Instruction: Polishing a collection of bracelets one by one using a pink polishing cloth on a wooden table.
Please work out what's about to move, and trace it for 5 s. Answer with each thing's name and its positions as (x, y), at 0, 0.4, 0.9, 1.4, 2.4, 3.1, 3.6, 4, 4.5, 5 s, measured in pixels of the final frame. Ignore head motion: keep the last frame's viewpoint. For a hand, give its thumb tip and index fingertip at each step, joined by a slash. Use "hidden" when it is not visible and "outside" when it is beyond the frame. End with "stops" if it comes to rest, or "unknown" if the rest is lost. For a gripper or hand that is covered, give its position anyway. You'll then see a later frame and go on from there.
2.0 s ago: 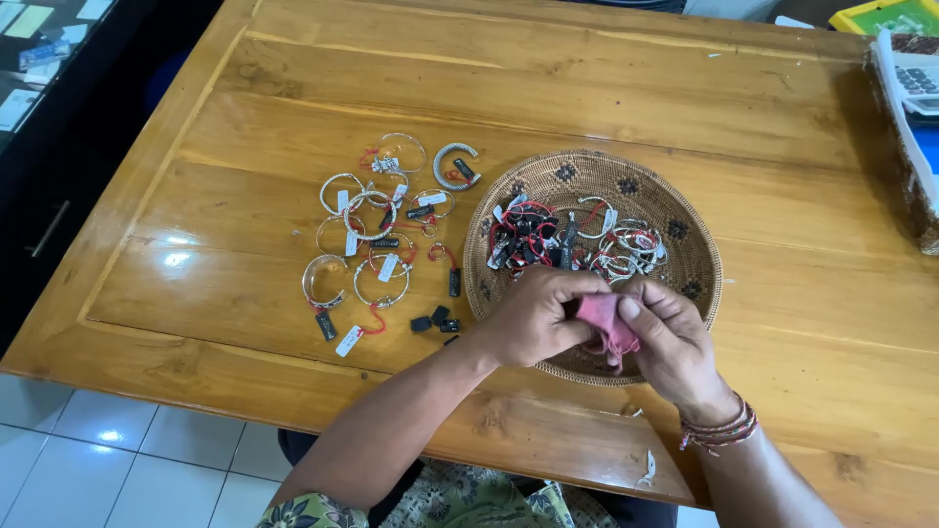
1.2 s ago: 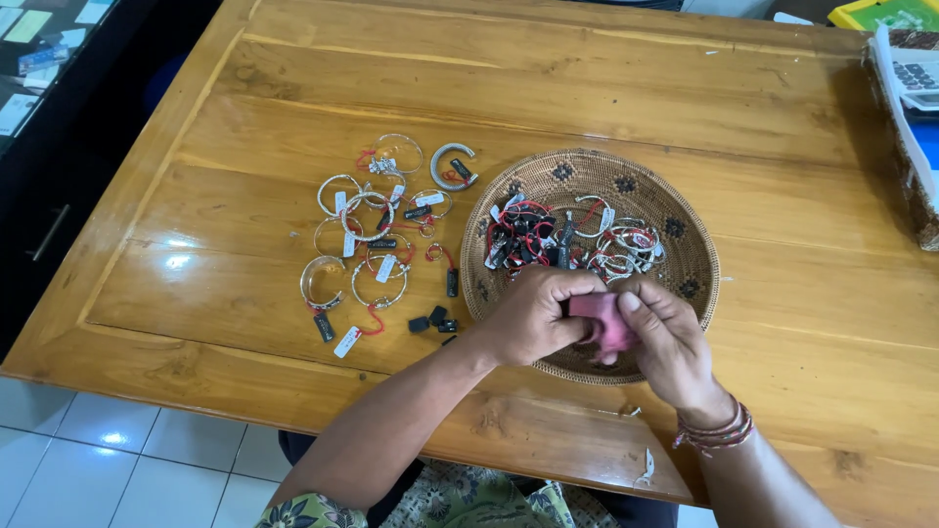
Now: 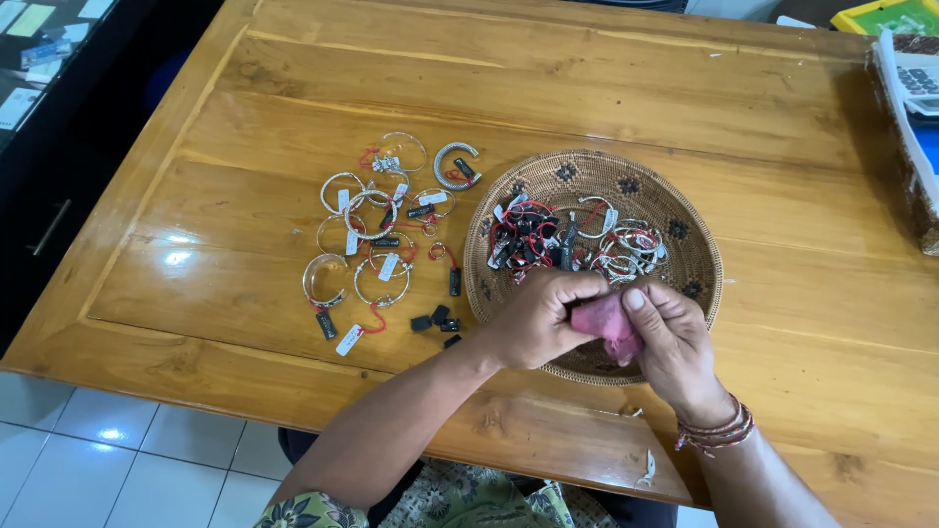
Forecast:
pink polishing cloth: (609, 323) (611, 322) (610, 322) (604, 315) (613, 290) (617, 319) (623, 323) (621, 324) (622, 327) (613, 316)
left hand: (612, 324)/(611, 322) (618, 318)/(616, 319) (608, 322)/(608, 321) (602, 320)/(604, 315) (607, 301)/(597, 307) (608, 301)/(611, 302) (612, 312)/(618, 317) (611, 306)/(620, 308) (604, 305)/(613, 305) (602, 295)/(603, 295)
right hand: (634, 294)/(617, 327) (633, 289)/(613, 324) (630, 289)/(617, 323) (633, 290)/(614, 313) (621, 296)/(611, 301) (625, 302)/(612, 313) (626, 299)/(621, 324) (624, 308)/(620, 315) (624, 309)/(617, 315) (610, 305)/(618, 308)

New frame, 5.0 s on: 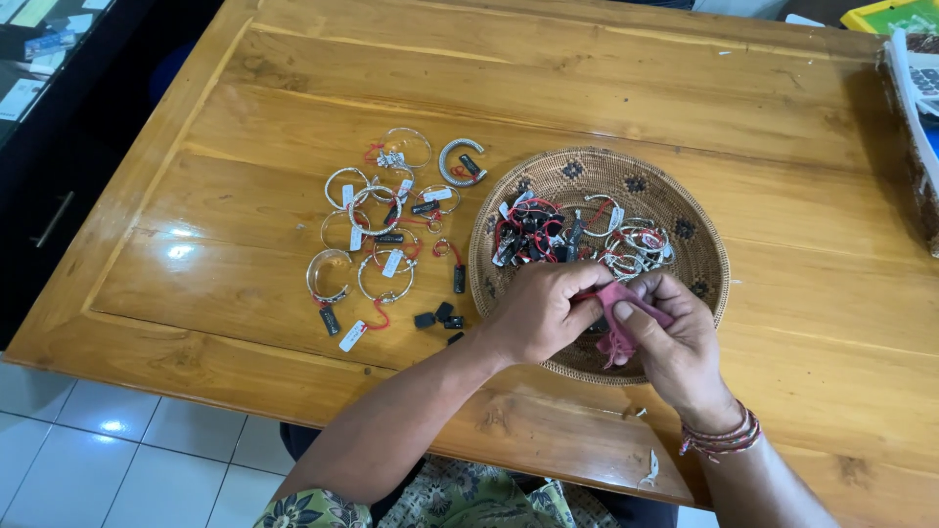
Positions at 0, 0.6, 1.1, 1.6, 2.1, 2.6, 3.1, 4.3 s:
pink polishing cloth: (619, 317) (617, 304) (620, 297) (622, 308) (624, 316) (606, 338) (613, 324) (624, 316)
left hand: (609, 296)/(610, 295) (608, 300)/(603, 291) (613, 290)/(612, 307) (616, 300)/(617, 317) (599, 285)/(606, 303) (603, 290)/(605, 309) (622, 305)/(623, 322) (622, 316)/(625, 322)
right hand: (617, 306)/(625, 308) (623, 297)/(620, 295) (624, 297)/(620, 293) (629, 300)/(620, 300) (657, 288)/(629, 292) (617, 311)/(619, 285) (620, 299)/(614, 293) (641, 292)/(626, 312)

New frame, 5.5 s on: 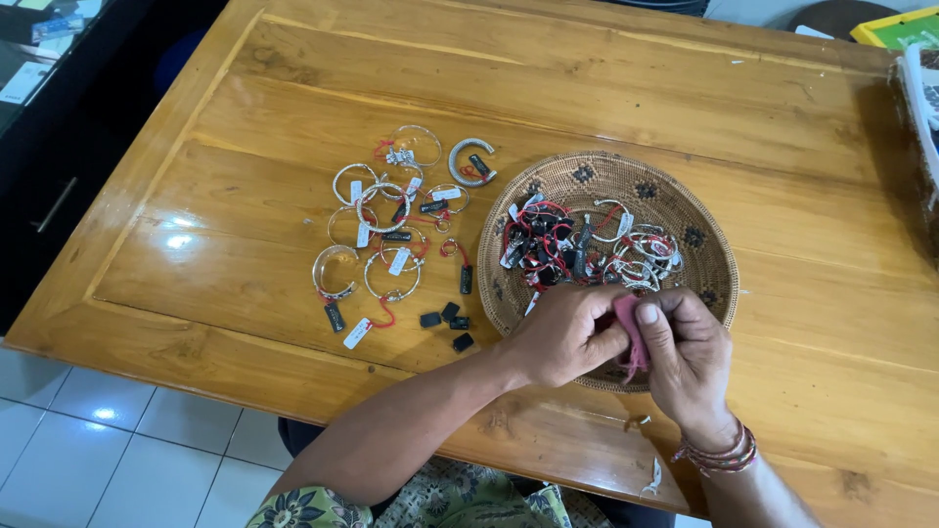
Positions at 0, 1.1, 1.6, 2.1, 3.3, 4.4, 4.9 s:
pink polishing cloth: (631, 331) (638, 334) (632, 339) (635, 340) (632, 347) (638, 340) (647, 348)
left hand: (629, 324)/(630, 330) (635, 319)/(632, 330) (636, 314)/(633, 325) (638, 325)/(630, 339) (633, 314)/(632, 339) (647, 330)/(650, 313) (644, 332)/(648, 306)
right hand: (650, 302)/(638, 319) (654, 304)/(634, 315) (651, 315)/(632, 308) (649, 316)/(636, 317) (644, 308)/(631, 297) (646, 303)/(632, 286) (658, 309)/(649, 303)

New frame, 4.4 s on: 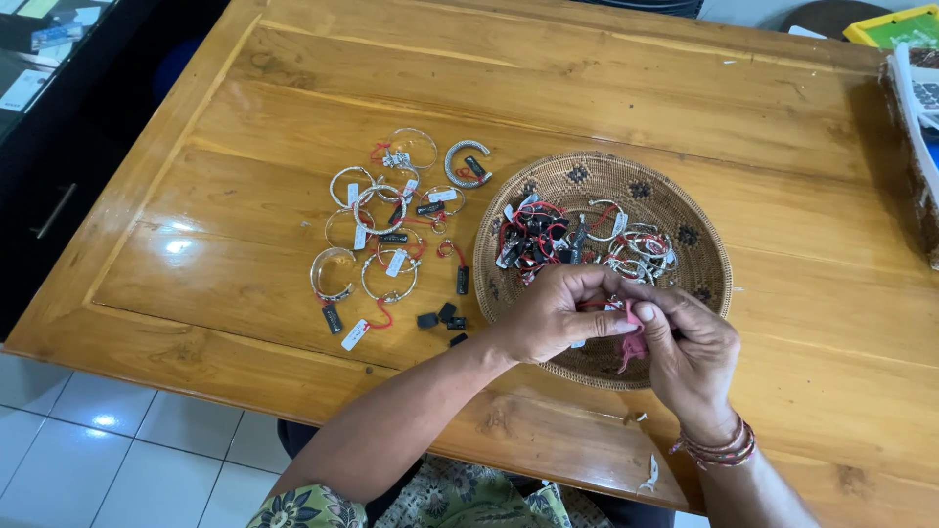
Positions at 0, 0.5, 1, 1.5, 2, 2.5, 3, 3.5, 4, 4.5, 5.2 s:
pink polishing cloth: (632, 339) (642, 346) (647, 350) (651, 350) (648, 350) (636, 338) (647, 351) (646, 354) (630, 343) (638, 343) (633, 332)
silver bracelet with red string and tag: (613, 305) (619, 308) (620, 310) (624, 318) (627, 321) (616, 307) (619, 310) (619, 310) (619, 308) (622, 305) (616, 296)
left hand: (640, 328)/(643, 312) (637, 330)/(642, 305) (641, 331)/(647, 299) (641, 334)/(654, 305) (633, 330)/(651, 311) (630, 322)/(627, 307) (634, 324)/(636, 306) (636, 326)/(637, 308) (631, 323)/(625, 311) (635, 324)/(642, 307) (629, 300)/(619, 312)
right hand: (640, 301)/(626, 285) (652, 308)/(643, 301) (651, 312)/(641, 315) (650, 323)/(638, 322) (645, 319)/(638, 316) (627, 311)/(635, 316) (640, 314)/(638, 332) (641, 315)/(636, 333) (626, 314)/(634, 324) (648, 306)/(646, 318) (628, 303)/(630, 313)

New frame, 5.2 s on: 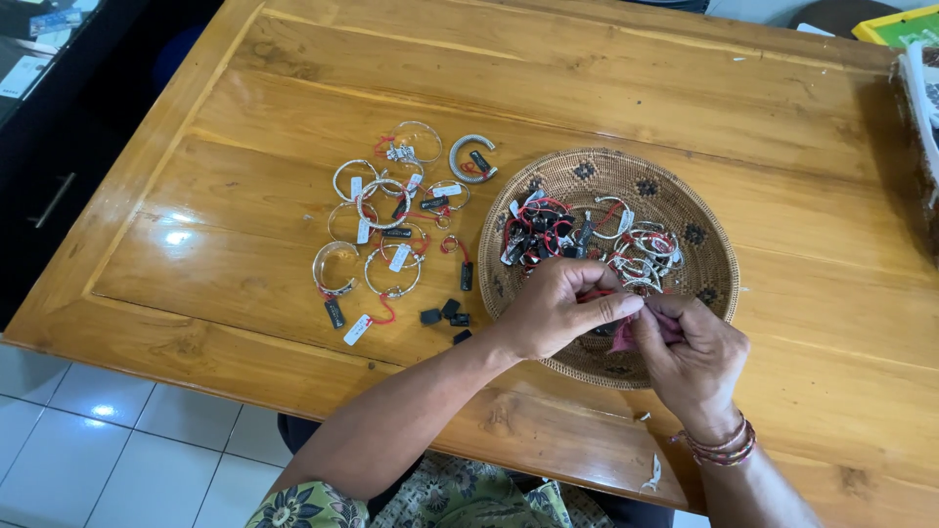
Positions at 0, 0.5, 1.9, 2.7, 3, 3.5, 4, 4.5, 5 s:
pink polishing cloth: (640, 331) (642, 331) (654, 354) (648, 315) (644, 317) (646, 342) (649, 322) (645, 317) (659, 312)
silver bracelet with red string and tag: (624, 295) (623, 300) (631, 310) (627, 305) (625, 302) (631, 319) (629, 315) (626, 312) (623, 308)
left hand: (637, 300)/(627, 311) (643, 315)/(636, 319) (639, 325)/(642, 312) (639, 309)/(640, 318) (632, 309)/(632, 317) (650, 338)/(643, 347) (641, 315)/(644, 326) (636, 304)/(637, 305) (650, 326)/(647, 301)
right hand: (635, 302)/(637, 313) (646, 303)/(651, 315) (649, 311)/(644, 333) (663, 305)/(652, 312) (652, 309)/(637, 318) (665, 309)/(644, 337) (662, 307)/(646, 329) (654, 308)/(639, 304) (659, 308)/(650, 317)

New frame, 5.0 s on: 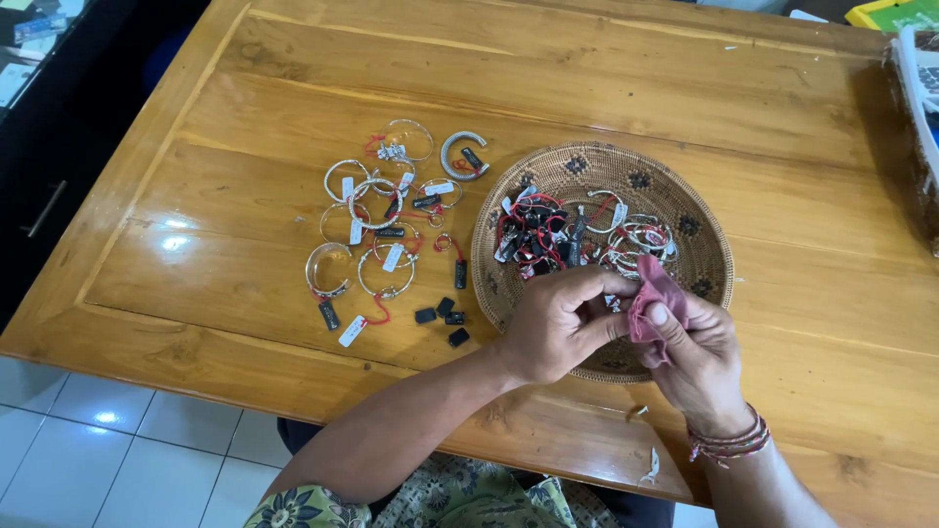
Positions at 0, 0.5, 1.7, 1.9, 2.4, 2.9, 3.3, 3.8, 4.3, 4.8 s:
pink polishing cloth: (653, 305) (647, 305) (671, 302) (653, 313) (648, 316) (664, 302) (667, 308) (659, 296) (654, 284) (638, 307)
silver bracelet with red string and tag: (616, 302) (618, 312) (634, 294) (624, 298) (625, 298) (641, 303) (635, 300) (625, 293) stops
left hand: (643, 320)/(640, 295) (661, 334)/(648, 329) (635, 310)/(638, 309) (627, 306)/(627, 312) (625, 304)/(624, 311) (636, 311)/(643, 318) (636, 305)/(635, 313) (634, 306)/(640, 280) (639, 308)/(640, 286) (630, 306)/(636, 294)
right hand: (653, 302)/(644, 310) (660, 297)/(635, 298) (644, 294)/(645, 319) (637, 297)/(632, 286) (637, 301)/(634, 288) (639, 308)/(640, 324) (639, 311)/(633, 319) (636, 295)/(650, 297) (641, 306)/(638, 313) (640, 309)/(633, 309)

